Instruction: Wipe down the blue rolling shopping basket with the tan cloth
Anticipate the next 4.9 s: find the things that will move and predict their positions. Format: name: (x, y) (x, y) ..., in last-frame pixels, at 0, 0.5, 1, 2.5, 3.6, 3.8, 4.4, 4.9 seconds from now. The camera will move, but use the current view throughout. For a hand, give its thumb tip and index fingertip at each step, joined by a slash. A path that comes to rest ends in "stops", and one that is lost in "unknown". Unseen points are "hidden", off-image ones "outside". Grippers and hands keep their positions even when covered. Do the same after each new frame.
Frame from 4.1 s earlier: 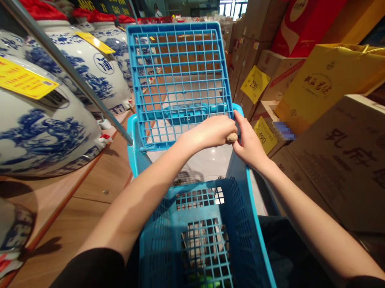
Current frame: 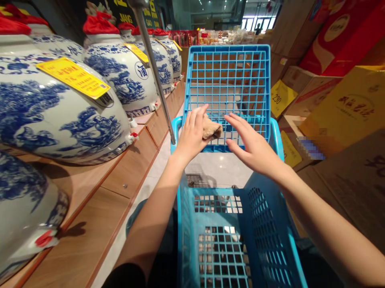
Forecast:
tan cloth: (211, 129) (216, 117) (220, 118) (191, 139) (194, 111) (188, 131) (195, 119) (191, 116)
left hand: (211, 133)/(210, 106) (208, 138)/(202, 106) (194, 127)/(202, 109) (174, 116)/(179, 108) (179, 119)/(182, 109) (179, 120)/(182, 110) (179, 118)/(183, 109) (183, 117)/(186, 111)
right hand: (226, 142)/(220, 117) (224, 127)/(214, 123) (222, 128)/(213, 125) (197, 143)/(192, 144) (197, 122)/(189, 124) (187, 135)/(183, 138) (199, 127)/(193, 127) (198, 128)/(190, 125)

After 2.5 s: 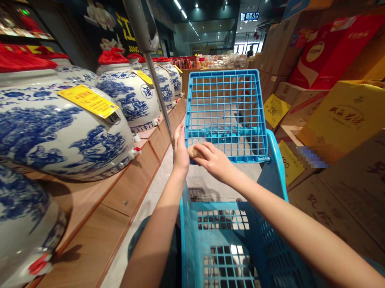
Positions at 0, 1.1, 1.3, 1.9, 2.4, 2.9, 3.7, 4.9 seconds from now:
tan cloth: (194, 151) (196, 126) (190, 144) (196, 132) (192, 130) (232, 118) (198, 129) (194, 129)
blue rolling shopping basket: (224, 205) (223, 205) (223, 205) (225, 204) (228, 204) (228, 202) (231, 202) (232, 203)
left hand: (177, 130)/(181, 123) (182, 133)/(184, 124) (182, 134)/(184, 125) (182, 132)/(185, 124) (186, 131)/(188, 125) stops
right hand: (199, 155)/(194, 157) (198, 136)/(191, 138) (189, 148)/(185, 151) (201, 140)/(195, 140) (199, 141)/(192, 138) (232, 123)/(224, 124) (201, 137)/(194, 135) (198, 138)/(191, 134)

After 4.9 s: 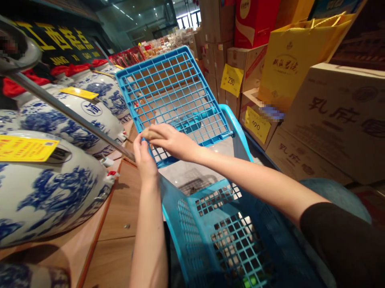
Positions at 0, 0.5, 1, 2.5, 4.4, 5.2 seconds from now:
tan cloth: (150, 134) (147, 141) (151, 143) (204, 123) (169, 183) (186, 197)
blue rolling shopping basket: (214, 186) (213, 187) hidden (219, 191) (225, 199) (221, 204)
right hand: (158, 141)/(150, 140) (153, 147)/(146, 148) (159, 147)/(155, 150) (204, 127)/(199, 127) (172, 195)/(163, 184) (186, 204)/(176, 198)

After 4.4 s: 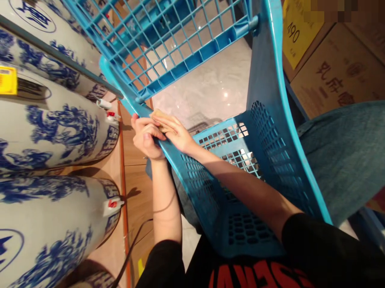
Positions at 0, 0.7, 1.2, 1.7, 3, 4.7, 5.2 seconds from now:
tan cloth: (161, 119) (183, 135) (186, 137) (185, 136) (182, 134) (236, 117) (233, 118)
blue rolling shopping basket: (221, 132) (216, 136) (216, 136) (221, 134) (220, 135) (211, 150) (210, 149)
right hand: (167, 132)/(155, 121) (184, 140)/(173, 135) (187, 141)/(178, 140) (182, 137)/(177, 141) (182, 140)/(174, 135) (224, 125)/(219, 124) (229, 122)/(224, 118)

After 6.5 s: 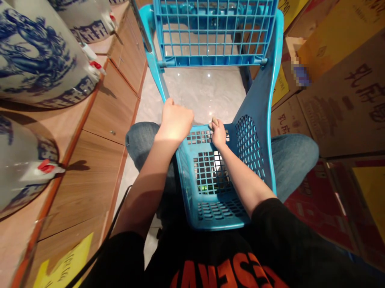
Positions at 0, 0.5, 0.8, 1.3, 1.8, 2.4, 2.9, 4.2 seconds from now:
tan cloth: (213, 124) (207, 125) (191, 131) (192, 131) (224, 122) (198, 127) (202, 126) (221, 125)
left hand: (194, 115)/(192, 125) (192, 107)/(201, 107) stops
right hand: (208, 129)/(203, 125) (203, 129)/(197, 125) (193, 134)/(188, 130) (190, 133)/(189, 129) (208, 124)/(211, 118) (202, 133)/(198, 129) (202, 132)/(199, 129) (216, 127)/(213, 123)

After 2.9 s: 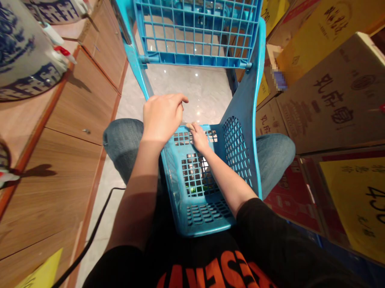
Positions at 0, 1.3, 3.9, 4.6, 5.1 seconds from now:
tan cloth: (190, 126) (210, 124) (184, 130) (177, 130) (173, 133)
left hand: (181, 104)/(190, 104) (181, 103)/(190, 104) (180, 98)/(188, 97) (181, 99)/(192, 99) (181, 97)/(190, 96)
right hand: (191, 131)/(187, 128) (204, 126)/(201, 123) (181, 137)/(181, 132) (180, 146)/(171, 140) (177, 143)/(167, 139)

